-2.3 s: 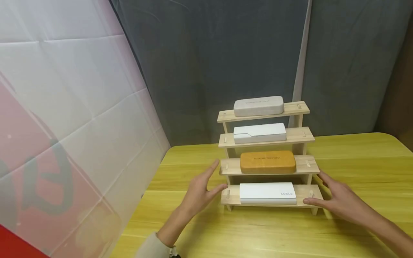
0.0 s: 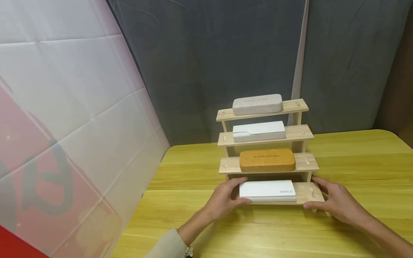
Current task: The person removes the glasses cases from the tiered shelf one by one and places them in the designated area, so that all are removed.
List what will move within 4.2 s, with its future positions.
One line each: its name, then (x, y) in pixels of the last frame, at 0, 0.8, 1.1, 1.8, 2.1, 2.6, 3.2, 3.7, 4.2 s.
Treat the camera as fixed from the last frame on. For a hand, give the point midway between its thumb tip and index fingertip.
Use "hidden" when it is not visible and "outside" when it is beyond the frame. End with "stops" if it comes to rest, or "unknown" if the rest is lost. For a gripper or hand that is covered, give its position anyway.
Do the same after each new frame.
white rectangular glasses case with logo: (268, 191) (268, 191) (268, 191) (260, 177) (250, 167) (219, 149) (195, 141) (193, 143) (200, 159)
left hand: (240, 188) (240, 189) (240, 188) (231, 175) (220, 167) (192, 153) (172, 146) (172, 146) (182, 162)

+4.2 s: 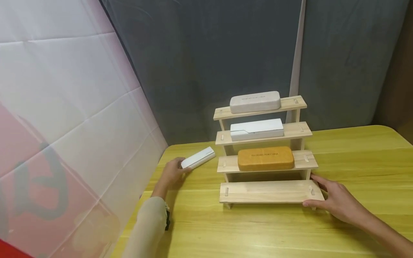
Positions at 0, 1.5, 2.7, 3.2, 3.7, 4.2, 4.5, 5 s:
left hand: (180, 162) (176, 160) (176, 160) (174, 153) (173, 140) (174, 132) (177, 129) (188, 129)
right hand: (296, 187) (296, 188) (296, 187) (296, 187) (296, 184) (301, 171) (303, 166) (301, 164)

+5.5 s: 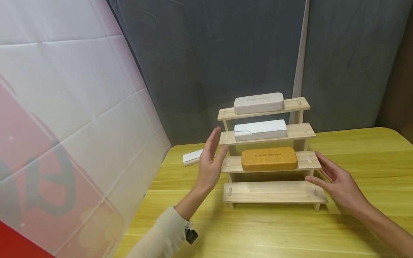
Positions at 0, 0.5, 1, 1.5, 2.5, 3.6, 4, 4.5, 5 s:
left hand: (213, 137) (229, 149) (234, 152) (238, 154) (241, 158) stops
right hand: (302, 163) (301, 161) (298, 158) (295, 156) stops

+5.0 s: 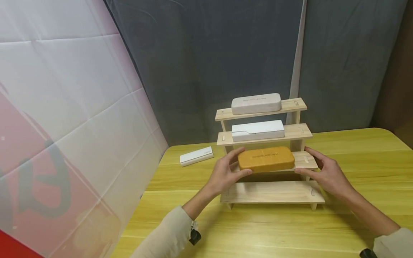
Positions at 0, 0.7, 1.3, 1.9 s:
orange glasses case: (266, 159) (265, 155) (254, 148) (241, 142)
left hand: (239, 159) (236, 155) (224, 149) (213, 144)

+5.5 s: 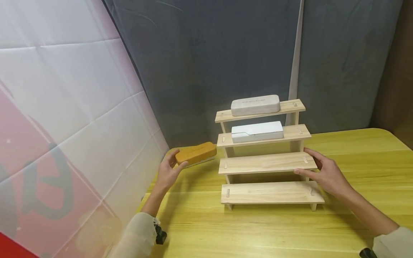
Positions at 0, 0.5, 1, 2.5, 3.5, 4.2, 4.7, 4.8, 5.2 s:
orange glasses case: (196, 153) (202, 165) (201, 165) (200, 164) (198, 167) stops
left hand: (175, 155) (181, 166) (180, 168) (177, 164) (181, 151) (191, 138) (210, 136) (213, 137) (221, 135)
right hand: (290, 158) (290, 158) (290, 158) (290, 158) (290, 158) (289, 157) (290, 155) (290, 154) (295, 143)

